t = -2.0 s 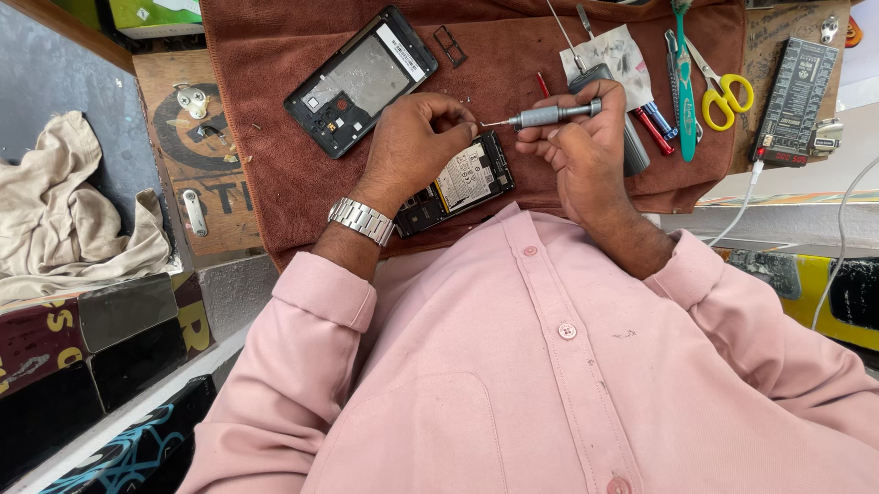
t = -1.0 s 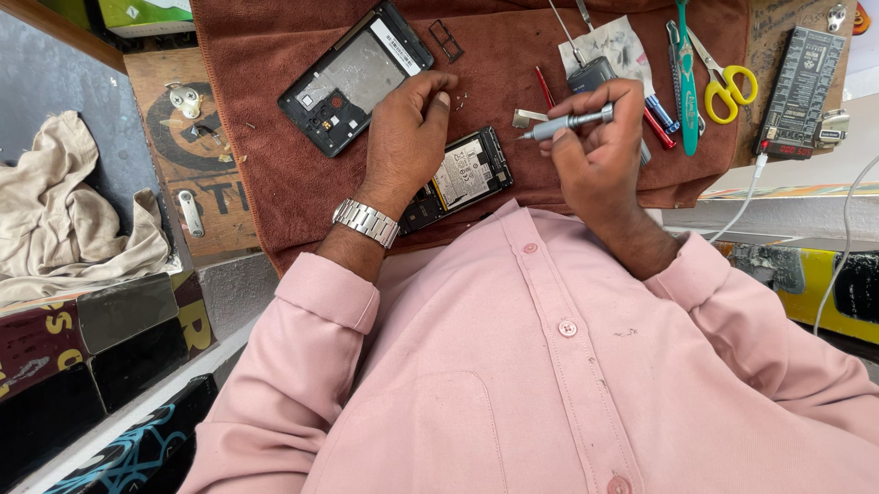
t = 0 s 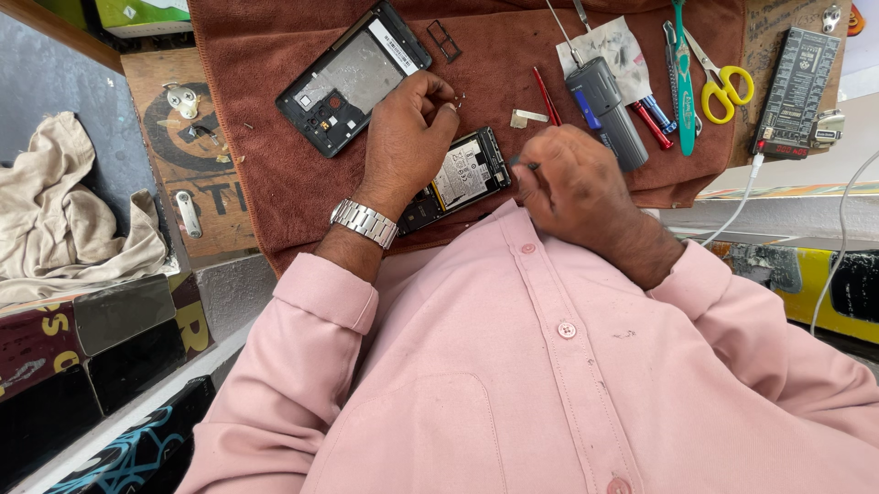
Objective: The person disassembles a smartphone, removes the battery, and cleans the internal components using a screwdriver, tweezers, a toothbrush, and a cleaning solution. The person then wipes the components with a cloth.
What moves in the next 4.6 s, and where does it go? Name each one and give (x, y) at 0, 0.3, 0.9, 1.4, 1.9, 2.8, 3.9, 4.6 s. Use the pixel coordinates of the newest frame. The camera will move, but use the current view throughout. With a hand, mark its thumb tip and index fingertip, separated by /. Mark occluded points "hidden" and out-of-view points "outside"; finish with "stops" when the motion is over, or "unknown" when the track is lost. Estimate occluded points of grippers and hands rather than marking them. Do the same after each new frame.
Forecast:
gray precision screwdriver: (525, 165) (521, 165) (519, 164) (554, 125) (543, 124) (521, 181) (546, 155) (554, 85)
left hand: (451, 109)/(448, 97) (450, 112)/(448, 100) (451, 110)/(447, 101) (464, 133)/(466, 121) (478, 139)/(468, 133) (459, 91)/(447, 108) (471, 132)/(468, 125) (462, 108)/(464, 104)
right hand: (516, 169)/(529, 162) (530, 175)/(517, 151) (549, 174)/(537, 155) (582, 141)/(602, 99) (570, 139)/(586, 99) (521, 197)/(538, 192) (582, 174)/(578, 138) (559, 100)/(584, 91)

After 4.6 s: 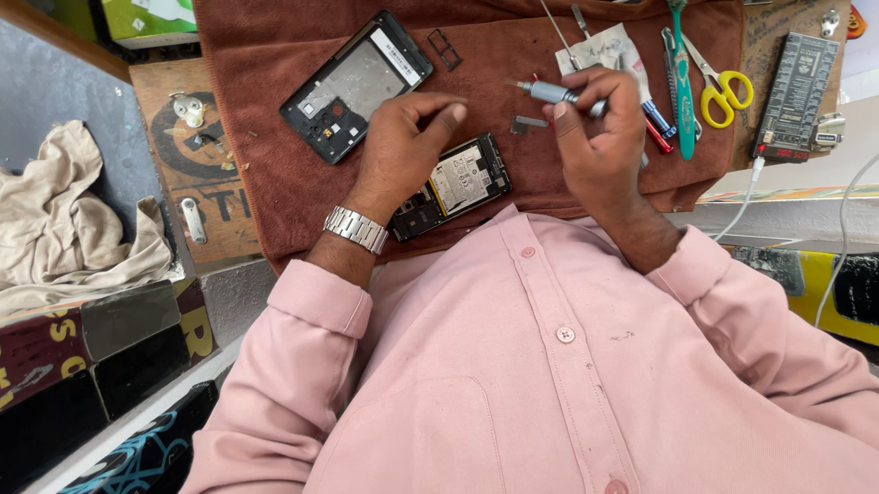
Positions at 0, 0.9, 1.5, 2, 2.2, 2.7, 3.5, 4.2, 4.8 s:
opened smartphone body with battery: (453, 187) (443, 182) (468, 149) (472, 162) (469, 150) (474, 152) (476, 153) (481, 157) (486, 151)
small metal pry blade: (526, 123) (523, 121) (522, 125) (533, 102) (524, 125) (525, 145) (521, 147) (522, 150) (537, 144)
left hand: (463, 113)/(465, 109) (488, 203)/(486, 125) (486, 152)/(464, 108) (488, 155)/(467, 127) (491, 153)/(458, 112) (500, 155)/(464, 117) (506, 157)/(469, 121) (517, 165)/(477, 125) (518, 163)/(483, 120)
right hand: (560, 104)/(584, 95) (528, 136)/(528, 106) (528, 138)/(530, 122) (531, 112)/(539, 96) (540, 131)/(535, 115) (538, 143)/(535, 138) (537, 148)/(539, 144) (530, 148)/(524, 142) (547, 146)/(553, 136)

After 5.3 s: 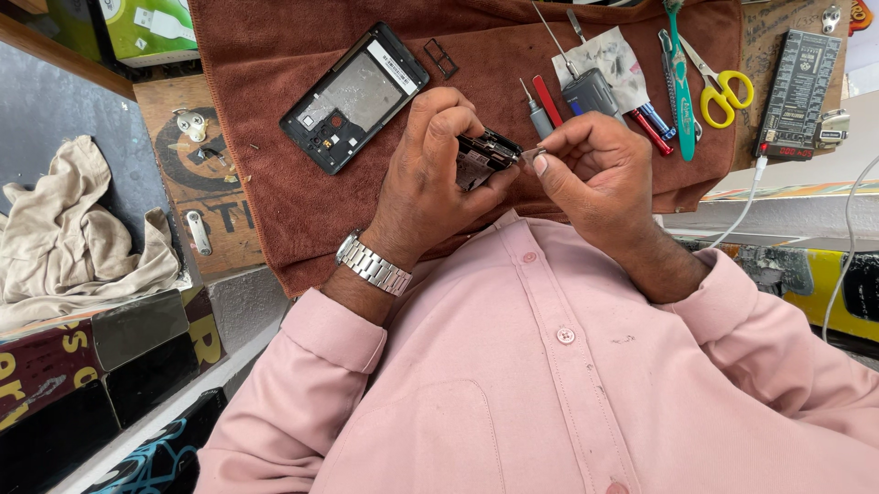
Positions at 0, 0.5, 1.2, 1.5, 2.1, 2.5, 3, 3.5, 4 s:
opened smartphone body with battery: (479, 159) (481, 158) (476, 148) (471, 144) (478, 158) (478, 161) (474, 171) (466, 159) (451, 159)
small metal pry blade: (532, 155) (525, 158) (527, 154) (531, 145) (530, 167) (537, 168) (531, 176) (542, 147) hidden
left hand: (513, 166)/(477, 127) (515, 164)/(476, 125) (511, 168)/(463, 102) (509, 166)/(450, 91) (509, 173)/(452, 125) (476, 167)/(453, 130) (448, 164)/(442, 144) (450, 150)/(434, 120) (433, 144)/(424, 112)
right hand: (543, 158)/(545, 149) (534, 162)/(537, 155) (540, 153)/(533, 146) (541, 147)/(535, 139) (540, 170)/(535, 160) (544, 171)/(541, 163) (536, 183)/(535, 172) (551, 155)/(554, 144) (529, 135)/(532, 101)

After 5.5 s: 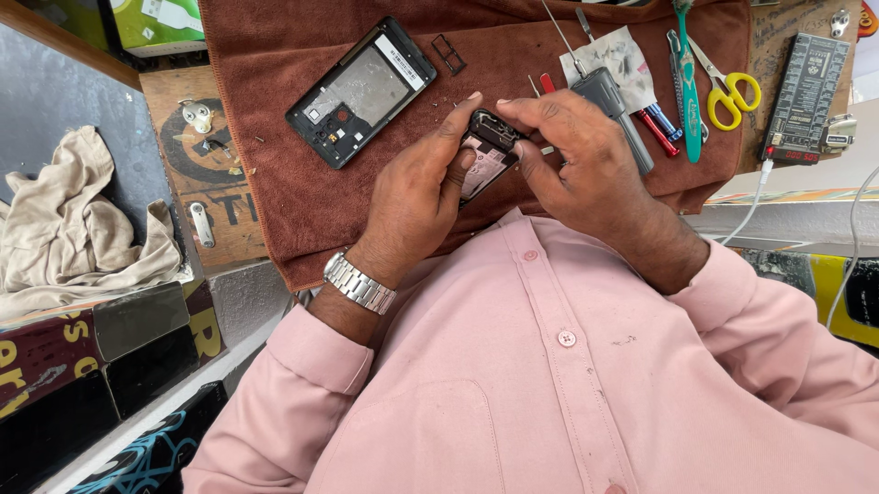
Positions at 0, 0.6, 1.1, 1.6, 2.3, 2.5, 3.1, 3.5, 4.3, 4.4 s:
opened smartphone body with battery: (481, 156) (446, 181) (443, 183) (446, 182) (432, 167) stops
small metal pry blade: hidden hidden hidden hidden (529, 147) (531, 148) (506, 154) (496, 159) stops
left hand: (476, 156)/(474, 95) (463, 220)/(452, 131) (454, 226)/(450, 144) (465, 218)/(453, 148) (472, 193)/(470, 145) (475, 194)/(469, 134) (473, 195)/(469, 141) (477, 189)/(463, 140) stops
right hand: (520, 144)/(502, 104) (487, 206)/(473, 140) (489, 211)/(466, 139) (495, 208)/(471, 139) (534, 161)/(539, 140) (533, 163)/(538, 134) (499, 182)/(505, 164) (500, 170)/(496, 149) (497, 166)/(499, 158) (495, 167)/(498, 157)

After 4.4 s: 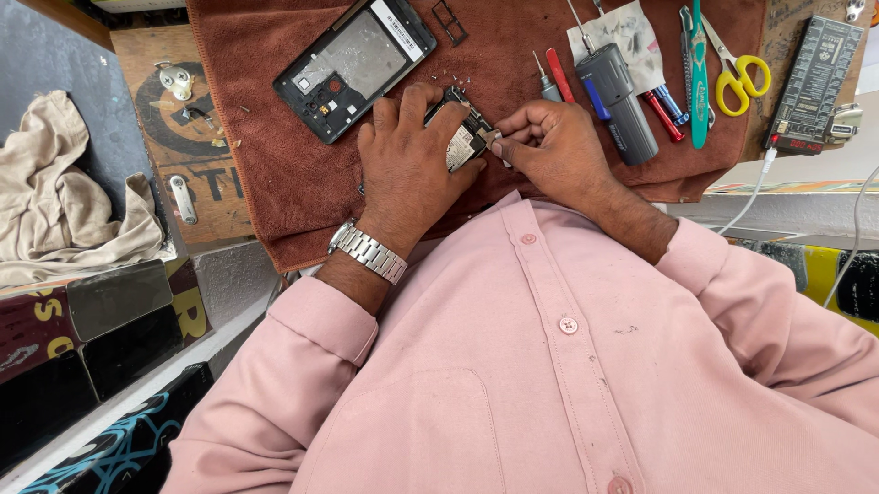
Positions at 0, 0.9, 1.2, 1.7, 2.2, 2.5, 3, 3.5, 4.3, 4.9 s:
opened smartphone body with battery: (434, 145) (435, 147) (433, 145) (430, 144) (422, 154) (424, 155) (423, 154) (423, 154) (432, 147) (422, 159)
small black phone component: hidden hidden hidden hidden hidden hidden hidden hidden (481, 136) (155, 115)
left hand: (478, 172)/(463, 117) (478, 171)/(464, 116) (479, 171)/(464, 114) (472, 151)/(475, 136) (473, 137)/(480, 124) (470, 140)/(473, 120) (469, 144)/(477, 128) (468, 145)/(469, 132) (451, 160)/(463, 146) (189, 122)/(181, 111)

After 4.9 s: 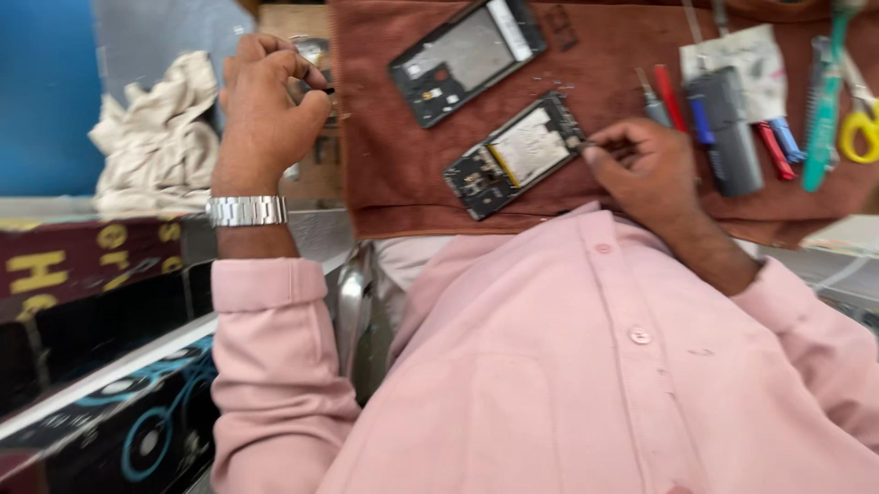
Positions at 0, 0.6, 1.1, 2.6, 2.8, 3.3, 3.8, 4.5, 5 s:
small metal pry blade: (577, 144) (580, 144) (580, 148) (621, 125) (626, 127) hidden hidden hidden hidden
small black phone component: (298, 91) (314, 91) (327, 92) stops
left hand: (318, 100)/(313, 90) (288, 106)/(271, 97) (271, 96)/(278, 101) (459, 133)/(448, 118) (554, 195)/(529, 116) (521, 210)/(534, 125) (519, 205)/(537, 126) stops
right hand: (588, 151)/(591, 143) (589, 149)/(592, 141) (590, 160)/(595, 154) (624, 134)/(635, 103) (619, 137)/(615, 96) (572, 201)/(555, 120) (571, 196)/(557, 122) stops

